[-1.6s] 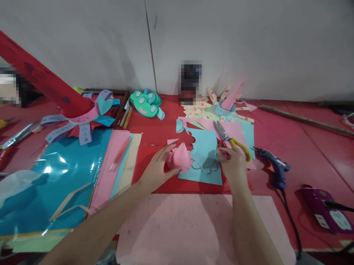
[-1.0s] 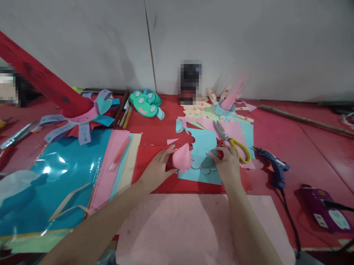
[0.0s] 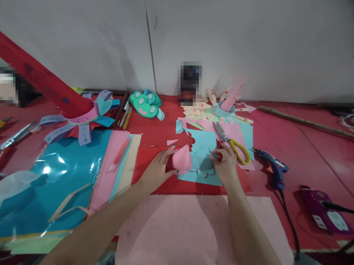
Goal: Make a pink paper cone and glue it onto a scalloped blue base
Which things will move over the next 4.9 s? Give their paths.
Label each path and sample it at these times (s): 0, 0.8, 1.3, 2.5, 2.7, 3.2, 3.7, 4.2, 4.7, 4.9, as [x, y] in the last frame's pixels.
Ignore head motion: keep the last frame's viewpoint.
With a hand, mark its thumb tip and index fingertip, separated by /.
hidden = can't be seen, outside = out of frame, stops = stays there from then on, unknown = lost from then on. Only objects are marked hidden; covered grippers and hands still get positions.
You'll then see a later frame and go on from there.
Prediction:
scalloped blue paper ring: [202, 164] [202, 164] [206, 156] [231, 139] [186, 140] [181, 157] [183, 163] stops
left hand: [175, 169]/[176, 148] [175, 169]/[176, 148] [175, 168]/[175, 147] [178, 169]/[178, 151] [177, 167]/[177, 151] [164, 151]/[168, 144] [168, 156]/[172, 152] [168, 157]/[171, 149] [175, 167]/[175, 153] [175, 167]/[175, 153]
right hand: [213, 153]/[212, 153] [212, 153]/[211, 154] [221, 147]/[222, 150] [232, 157]/[239, 146] [210, 167]/[206, 160] [202, 156]/[200, 154] [196, 158]/[194, 156] [198, 156]/[194, 154] [193, 160]/[189, 156] [195, 158]/[190, 156]

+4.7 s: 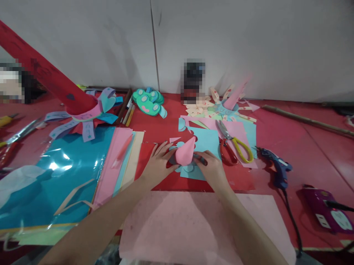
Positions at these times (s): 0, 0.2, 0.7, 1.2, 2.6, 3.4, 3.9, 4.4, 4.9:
light blue paper sheet with cutout: [204, 150] [204, 150] [204, 150] [204, 150] [204, 150] [206, 150] [206, 151] [210, 148] [239, 131]
yellow-handled scissors: [235, 141] [235, 141] [235, 141] [235, 141] [238, 140] [247, 149] stops
red-handled scissors: [227, 150] [227, 150] [227, 150] [227, 150] [229, 142] [238, 155] stops
right hand: [196, 157]/[191, 153] [197, 156]/[193, 153] [200, 153]/[198, 153] [208, 153]/[204, 144] [223, 149]/[225, 138] [216, 145]/[215, 145] [218, 144]/[219, 145] [220, 146]/[222, 151] [238, 145]/[243, 145]

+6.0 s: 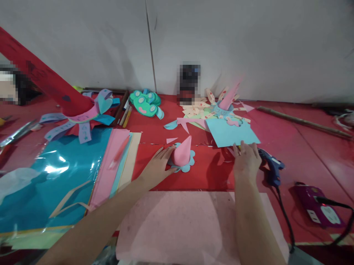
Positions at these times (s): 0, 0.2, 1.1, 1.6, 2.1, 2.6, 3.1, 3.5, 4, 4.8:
right hand: [244, 144]/[250, 143] [231, 142]/[232, 140] [194, 159]/[190, 156] stops

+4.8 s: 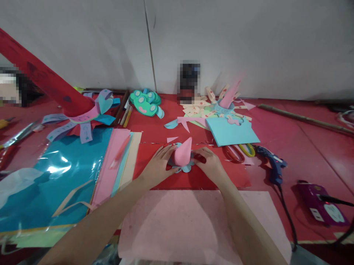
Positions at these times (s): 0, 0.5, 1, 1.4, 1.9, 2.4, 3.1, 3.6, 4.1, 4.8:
left hand: [178, 167]/[178, 147] [176, 160]/[174, 145] [171, 156]/[171, 155] [170, 156]/[172, 157] [179, 166]/[181, 168] [174, 160]/[175, 161] [165, 155]/[170, 151] [168, 159]/[171, 152] [171, 162]/[172, 152] [171, 162]/[172, 156]
right hand: [193, 157]/[190, 154] [194, 158]/[190, 155] [194, 156]/[191, 155] [200, 150]/[196, 150] [195, 156]/[190, 145] [200, 159]/[191, 148] [193, 157]/[191, 145] [183, 160]/[186, 145] stops

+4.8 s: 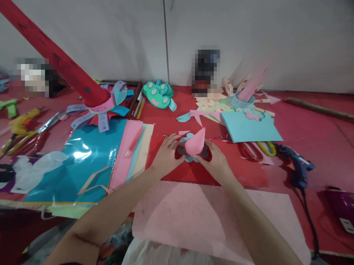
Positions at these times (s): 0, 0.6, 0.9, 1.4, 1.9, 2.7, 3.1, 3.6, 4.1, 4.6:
pink paper cone: [195, 144] [194, 144] [194, 143] [196, 143] [196, 140] [194, 141] [190, 145] stops
scalloped blue paper ring: [193, 149] [193, 150] [193, 150] [193, 149] [194, 148] [193, 149] [190, 154] [188, 157] stops
left hand: [182, 154]/[183, 148] [177, 150]/[182, 147] [182, 154]/[182, 147] [179, 151]/[181, 146] [182, 153]/[189, 154] [185, 152]/[183, 141] [190, 159]/[186, 134] [187, 159]/[187, 135] stops
right hand: [193, 154]/[199, 140] [194, 155]/[199, 140] [194, 155]/[198, 140] [196, 153]/[199, 139] [213, 153]/[201, 141] [208, 153]/[201, 134] [200, 153]/[198, 140] [197, 156]/[194, 139] stops

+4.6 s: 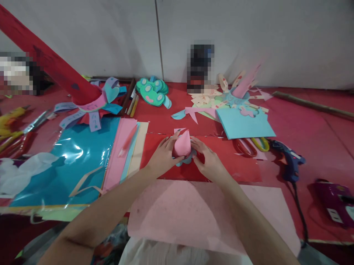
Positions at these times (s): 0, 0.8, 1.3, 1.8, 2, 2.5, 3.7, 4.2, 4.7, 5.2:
light blue paper sheet with cutout: [244, 122] [244, 122] [244, 122] [244, 122] [244, 122] [244, 122] [253, 118] [252, 98] [227, 115] [229, 116]
left hand: [183, 156]/[182, 135] [184, 157]/[183, 134] [171, 145]/[174, 130] [185, 156]/[178, 129] [183, 156]/[179, 130] [185, 158]/[178, 128] [184, 154]/[178, 128] stops
right hand: [195, 155]/[189, 137] [198, 154]/[191, 137] [198, 152]/[191, 137] [195, 153]/[190, 140] [195, 152]/[190, 141] [211, 142]/[205, 137] [251, 135]/[238, 127] [254, 113]/[252, 97] [245, 130]/[241, 126] unknown

